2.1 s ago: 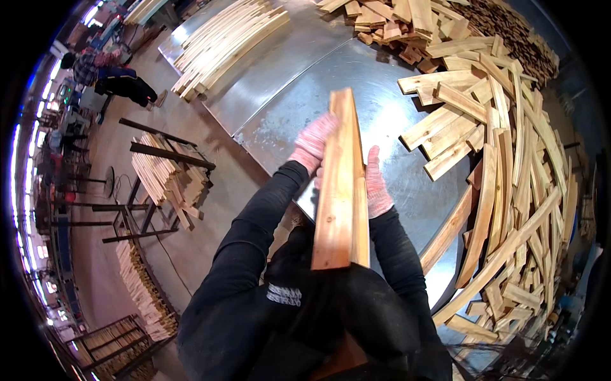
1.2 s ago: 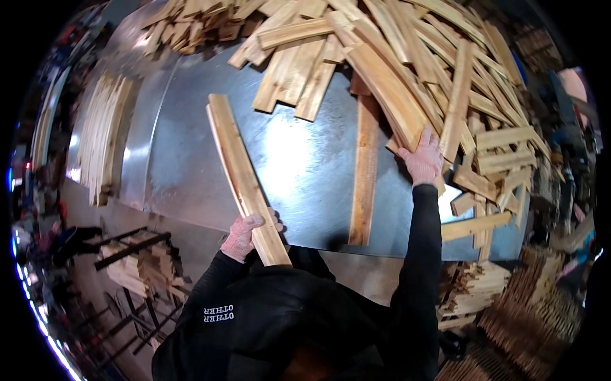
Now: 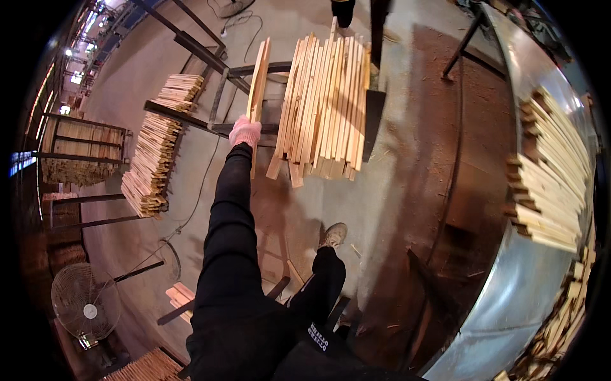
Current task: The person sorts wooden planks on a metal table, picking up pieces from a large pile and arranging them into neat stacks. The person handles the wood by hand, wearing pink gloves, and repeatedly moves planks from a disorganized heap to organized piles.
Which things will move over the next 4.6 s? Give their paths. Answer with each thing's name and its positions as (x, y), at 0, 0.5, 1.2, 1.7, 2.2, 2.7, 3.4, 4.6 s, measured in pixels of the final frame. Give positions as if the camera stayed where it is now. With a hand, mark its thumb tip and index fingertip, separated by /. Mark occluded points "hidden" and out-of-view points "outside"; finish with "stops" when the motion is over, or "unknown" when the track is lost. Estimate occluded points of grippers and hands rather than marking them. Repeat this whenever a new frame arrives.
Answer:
bundle of wooden planks: outside outside outside outside outside outside (448, 380) (461, 366)
left hand: (255, 124)/(248, 123) (312, 143)/(308, 126) (426, 380)/(420, 370) outside/(420, 374) outside outside outside/(450, 371) outside/(456, 364)
right hand: (367, 335)/(387, 333) (386, 380)/(395, 380) outside/(414, 380) outside outside outside outside outside/(441, 374)

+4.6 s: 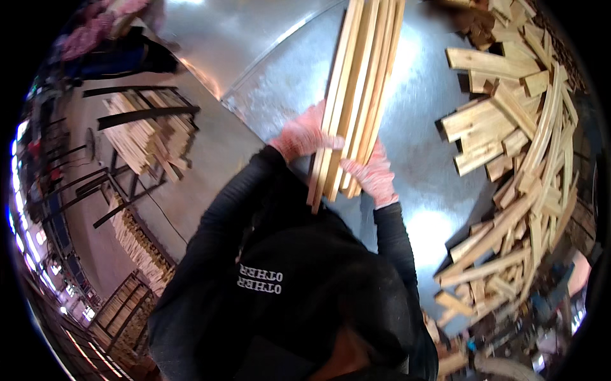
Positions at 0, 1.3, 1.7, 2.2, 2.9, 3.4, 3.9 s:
bundle of wooden planks: (358, 95) (231, 3) (223, 10) stops
single wooden plank: hidden (375, 86) (363, 74) (123, 157) hidden hidden hidden
gathered bunch of wooden planks: hidden hidden hidden hidden hidden (475, 210) (480, 182)
left hand: (343, 143)/(341, 100) (209, 37)/(196, 11) (294, 82)/(295, 57) (130, 164)/(127, 167) (132, 151)/(132, 150) (328, 156)/(335, 142) (485, 194)/(478, 180)
right hand: (341, 160)/(363, 127) (346, 137)/(389, 125) (399, 91)/(406, 64) (299, 142)/(307, 119) (221, 179)/(222, 165) (453, 221)/(473, 228) (518, 218)/(508, 219)

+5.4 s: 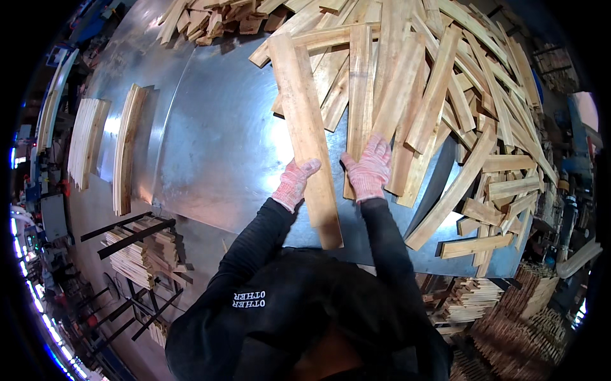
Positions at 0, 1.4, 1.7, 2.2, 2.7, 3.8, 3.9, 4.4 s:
gathered bunch of wooden planks: (305, 138) (286, 152) (251, 149) (190, 133) (187, 120) (221, 152) (219, 155) (203, 160)
pinkish wooden plank: (393, 95) (337, 114) (276, 117) (217, 10) hidden hidden hidden hidden
short wooden plank: (359, 110) (304, 150) (278, 148) (245, 136) (237, 121) hidden hidden hidden
handful of reddish planks: (411, 119) (411, 119) (411, 119) (411, 119) (411, 119) (436, 91) (432, 95) (406, 133)
left hand: (318, 162)/(314, 154) (299, 161)/(296, 156) (282, 167)/(268, 161) (231, 148)/(225, 149) (212, 146)/(210, 144) (231, 167)/(199, 153) (229, 168)/(197, 155) (210, 181)/(182, 164)
right hand: (349, 156)/(381, 135) (336, 184)/(339, 161) (306, 187)/(304, 162) (229, 40)/(232, 34) (241, 173)/(259, 142) (411, 121)/(443, 119) (407, 127)/(440, 124) (388, 182)/(388, 161)

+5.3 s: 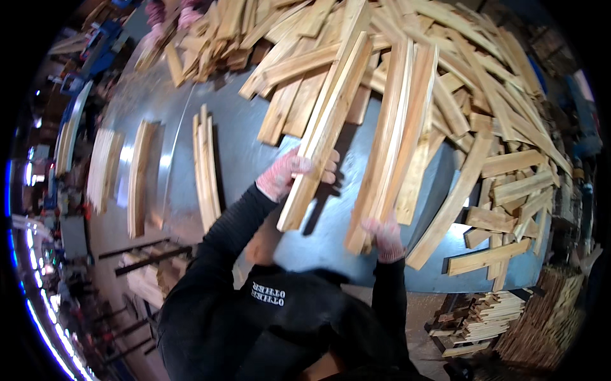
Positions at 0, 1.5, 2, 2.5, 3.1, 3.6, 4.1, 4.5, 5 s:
bundle of wooden planks: (140, 176) (140, 176) (140, 176) (140, 176) (140, 176) (140, 176) (140, 176) (142, 180) (126, 172)
gathered bunch of wooden planks: (205, 171) (210, 195) (205, 193) (209, 189) (188, 179) (180, 184) (174, 174) (153, 177) (140, 173)
handful of reddish planks: (393, 143) (261, 176) (226, 180) hidden hidden hidden hidden hidden hidden
handful of pale planks: (327, 124) (193, 196) hidden hidden hidden hidden hidden hidden hidden
brown wooden plank: hidden hidden hidden hidden (232, 185) (230, 170) (230, 170) (230, 170) (233, 174)
left hand: (315, 164)/(333, 149) (252, 238)/(217, 218) (233, 224)/(198, 210) (220, 229)/(190, 207) (209, 217)/(187, 191) (193, 216)/(173, 191) (169, 207)/(169, 203) (133, 192)/(135, 195) (131, 187)/(126, 181)
right hand: (362, 221)/(368, 201) (264, 227)/(286, 187) (252, 224)/(251, 205) (220, 193)/(246, 168) (234, 175)/(251, 171) (220, 191)/(227, 185) (172, 210)/(190, 185) (152, 213)/(161, 186) (215, 181)/(227, 158)

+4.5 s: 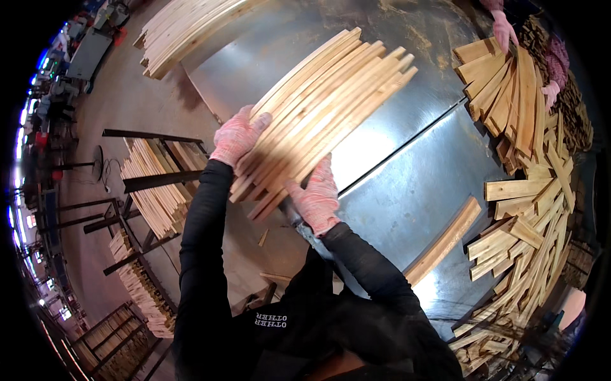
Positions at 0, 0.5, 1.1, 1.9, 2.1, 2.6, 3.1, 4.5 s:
bundle of wooden planks: (286, 100) (277, 70) stops
gathered bunch of wooden planks: (320, 124) (295, 90) stops
brown wooden plank: (444, 240) (437, 256) (407, 217) (426, 227) stops
long pale wooden plank: hidden hidden hidden (530, 214) (518, 215) (474, 247) (467, 253) (467, 253)
fanned wooden planks: hidden hidden hidden (516, 285) (504, 297) (486, 333) (498, 293) (486, 245)
left hand: (268, 114)/(252, 108) (300, 127)/(287, 100) (406, 215)/(401, 204) (507, 230)/(520, 208) (488, 242)/(493, 219) (459, 277)/(454, 251) (462, 313)/(460, 304) (441, 277)/(437, 257)
right hand: (287, 181)/(327, 153) (413, 236)/(444, 236) (483, 268)/(495, 263) (477, 313)/(489, 318) (467, 329)/(477, 333) (454, 342)/(460, 337) (491, 291)/(491, 283) (491, 259)/(504, 264)

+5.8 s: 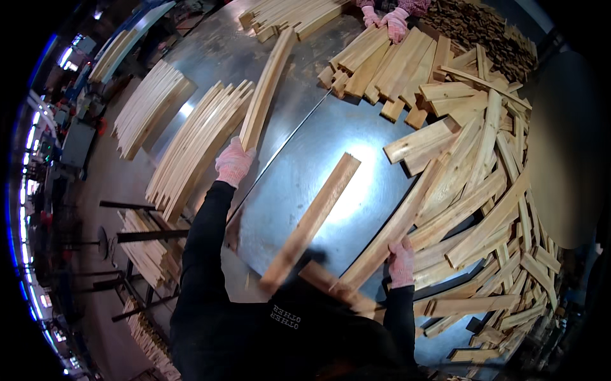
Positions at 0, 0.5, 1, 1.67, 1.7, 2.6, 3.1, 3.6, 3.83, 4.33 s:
brown wooden plank: (312, 221) (312, 221) (318, 204) (294, 212) (295, 207) hidden hidden hidden hidden hidden
long pale wooden plank: (396, 224) (396, 224) (363, 220) (300, 187) (299, 181) hidden hidden hidden hidden hidden
fanned wooden planks: (264, 90) (305, 37) (310, 50) (310, 50) (310, 50) hidden hidden hidden hidden hidden
bundle of long planks: hidden hidden hidden hidden hidden (364, 211) (309, 235) (273, 203) (270, 196) (254, 185)
pair of wooden planks: hidden hidden hidden hidden hidden (437, 270) (400, 223) hidden hidden hidden
left hand: (252, 151)/(237, 148) (290, 69)/(281, 66) (306, 234)/(301, 209) (284, 240)/(284, 228) (282, 233)/(282, 218) (359, 231)/(353, 202) (314, 240)/(319, 231) (277, 235)/(249, 212) (262, 211)/(256, 193) (235, 199)/(242, 193)
right hand: (393, 242)/(395, 230) (390, 255)/(394, 245) (354, 236)/(362, 226) (386, 217)/(414, 204) (405, 238)/(433, 230) (446, 319)/(468, 301) (385, 248)/(388, 231) (262, 270)/(277, 250) (274, 238)/(287, 225) (246, 206)/(272, 195)

